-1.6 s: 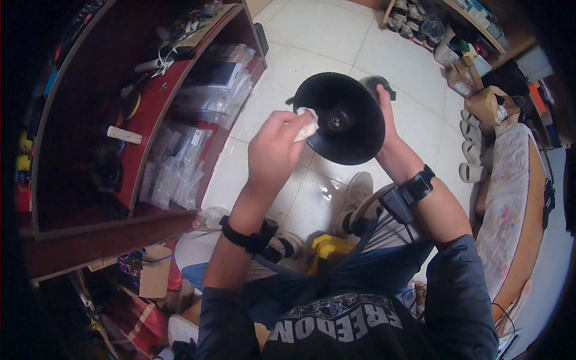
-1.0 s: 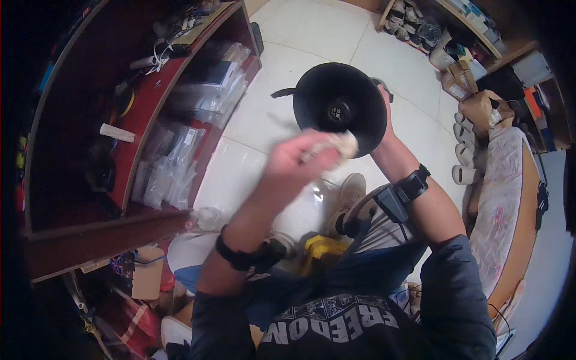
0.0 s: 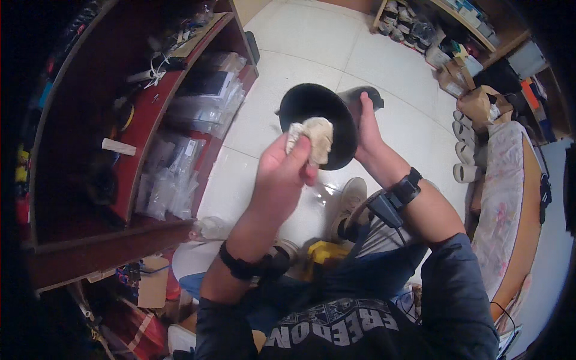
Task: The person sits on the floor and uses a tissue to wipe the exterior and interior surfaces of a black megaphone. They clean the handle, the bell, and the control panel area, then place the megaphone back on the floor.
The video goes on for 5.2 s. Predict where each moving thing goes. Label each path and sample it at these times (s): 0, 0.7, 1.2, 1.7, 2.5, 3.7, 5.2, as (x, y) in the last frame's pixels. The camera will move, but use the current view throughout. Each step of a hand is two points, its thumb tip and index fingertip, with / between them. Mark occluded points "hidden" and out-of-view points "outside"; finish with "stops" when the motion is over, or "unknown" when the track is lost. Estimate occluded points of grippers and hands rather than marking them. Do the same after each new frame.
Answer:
black megaphone: (329, 115) (296, 131) (297, 123) (292, 166) (295, 160) (292, 140) (299, 113)
crumpled white tissue: (312, 139) (260, 135) (259, 133) (268, 141) (259, 188) (283, 167) (253, 139)
left hand: (307, 136)/(318, 135) (262, 132)/(257, 127) (256, 128)/(258, 130) (255, 143)/(266, 127) (251, 188)/(255, 182) (290, 176)/(283, 174) (257, 142)/(263, 134)
right hand: (364, 92)/(331, 97) (316, 125)/(304, 136) (307, 161)/(304, 103) (321, 197)/(293, 154) (322, 191)/(297, 142) (319, 163)/(296, 105) (318, 141)/(313, 83)

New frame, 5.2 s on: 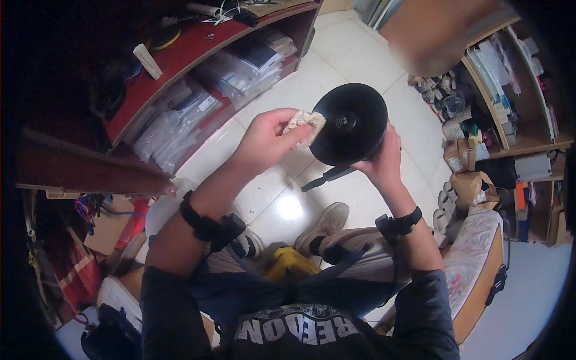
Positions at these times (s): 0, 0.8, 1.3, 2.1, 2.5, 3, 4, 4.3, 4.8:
black megaphone: (349, 126) (347, 126) (347, 120) (341, 130) (353, 128) (346, 139) (299, 168) (301, 165) (312, 168)
crumpled white tissue: (307, 126) (315, 149) (290, 111) (315, 161) (308, 120) (285, 98) (300, 135) (304, 134) (318, 139)
left hand: (312, 131)/(316, 127) (318, 152)/(315, 146) (296, 113)/(302, 103) (317, 164)/(318, 161) (301, 115)/(314, 108) (290, 103)/(293, 91) (308, 144)/(301, 137) (311, 144)/(306, 139) (322, 148)/(314, 140)
right hand: (350, 157)/(378, 108) (348, 158)/(375, 108) (338, 155)/(367, 110) (348, 161)/(371, 110) (338, 166)/(360, 118) (332, 186)/(336, 137) (313, 195)/(319, 131) (313, 188)/(319, 128) (312, 196)/(318, 135)

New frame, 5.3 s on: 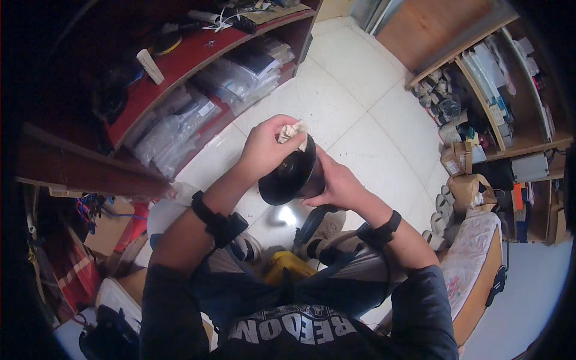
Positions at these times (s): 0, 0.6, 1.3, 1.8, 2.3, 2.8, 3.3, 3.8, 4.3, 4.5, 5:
black megaphone: (293, 171) (295, 177) (298, 174) (306, 180) (344, 144) (347, 155) (343, 157) (332, 151) (294, 152) (288, 161) (285, 178)
crumpled white tissue: (293, 133) (291, 134) (303, 134) (318, 149) (272, 96) (292, 110) (300, 118) (292, 110) (266, 126) (265, 139) (272, 160)
left hand: (305, 138)/(301, 127) (298, 140)/(295, 130) (312, 141)/(308, 130) (324, 157)/(324, 146) (264, 98)/(272, 82) (284, 115)/(291, 94) (294, 131)/(299, 106) (292, 119)/(299, 103) (274, 130)/(273, 123) (269, 143)/(267, 136) (276, 163)/(272, 158)
right hand: (307, 203)/(313, 142) (313, 203)/(310, 144) (313, 204)/(315, 142) (316, 199)/(319, 139) (336, 172)/(331, 130) (353, 161)/(333, 137) (344, 161)/(330, 138) (321, 170)/(324, 136) (288, 169)/(293, 143) (283, 172)/(288, 154) (286, 185)/(288, 175)

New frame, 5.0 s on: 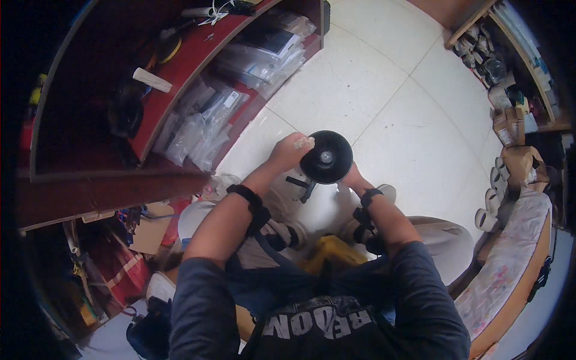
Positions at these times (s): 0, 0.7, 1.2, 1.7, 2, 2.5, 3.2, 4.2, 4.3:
crumpled white tissue: (304, 142) (299, 146) (318, 114) (311, 115) (310, 122) (302, 105) (306, 108) (305, 121) (307, 121)
left hand: (308, 146)/(305, 140) (309, 147)/(305, 144) (318, 115)/(319, 108) (318, 119)/(316, 103) (317, 126)/(315, 111) (305, 111)/(306, 85) (304, 116)/(306, 100) (315, 123)/(307, 103) (316, 123)/(308, 106)
right hand: (325, 166)/(326, 154) (335, 162)/(339, 147) (344, 92)/(332, 103) (324, 87)/(295, 107) (321, 89)/(294, 117) (307, 107)/(303, 87) (301, 111)/(296, 99) (315, 101)/(307, 115) (314, 100)/(307, 113)

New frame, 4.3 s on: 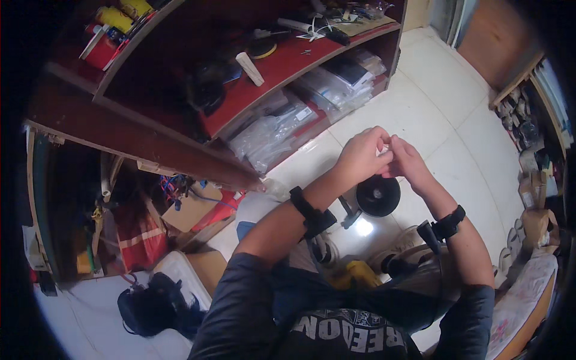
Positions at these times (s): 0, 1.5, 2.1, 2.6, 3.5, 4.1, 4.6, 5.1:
crumpled white tissue: (383, 149) (385, 146) (397, 160) (380, 144) (396, 151) (393, 153) (359, 142) (375, 185)
left hand: (390, 153)/(386, 137) (388, 149)/(388, 136) (403, 166)/(404, 147) (383, 152)/(386, 137) (402, 155)/(404, 142) (400, 159)/(401, 145) (368, 145)/(365, 135) (376, 188)/(378, 180)
right hand: (394, 134)/(381, 144) (402, 124)/(391, 150) (422, 121)/(385, 132) (430, 119)/(386, 122) (422, 124)/(377, 131) (429, 128)/(379, 133) (423, 126)/(390, 131) (381, 189)/(380, 174)

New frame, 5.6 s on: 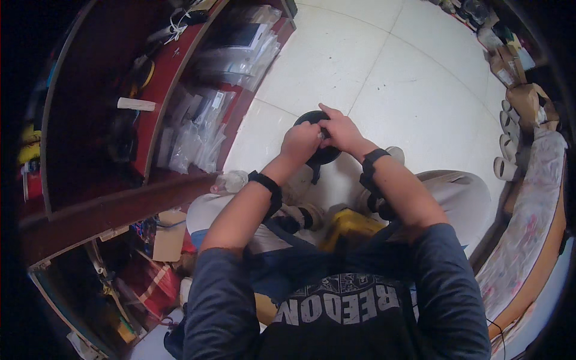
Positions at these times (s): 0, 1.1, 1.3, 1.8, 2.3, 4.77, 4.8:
crumpled white tissue: (320, 134) hidden hidden hidden (300, 139) (316, 145) (315, 146)
left hand: (317, 139)/(315, 133) (314, 141)/(314, 138) (318, 137)/(316, 132) (317, 137)/(316, 135) (299, 146)/(299, 136) (319, 157)/(319, 153) (318, 157)/(318, 153)

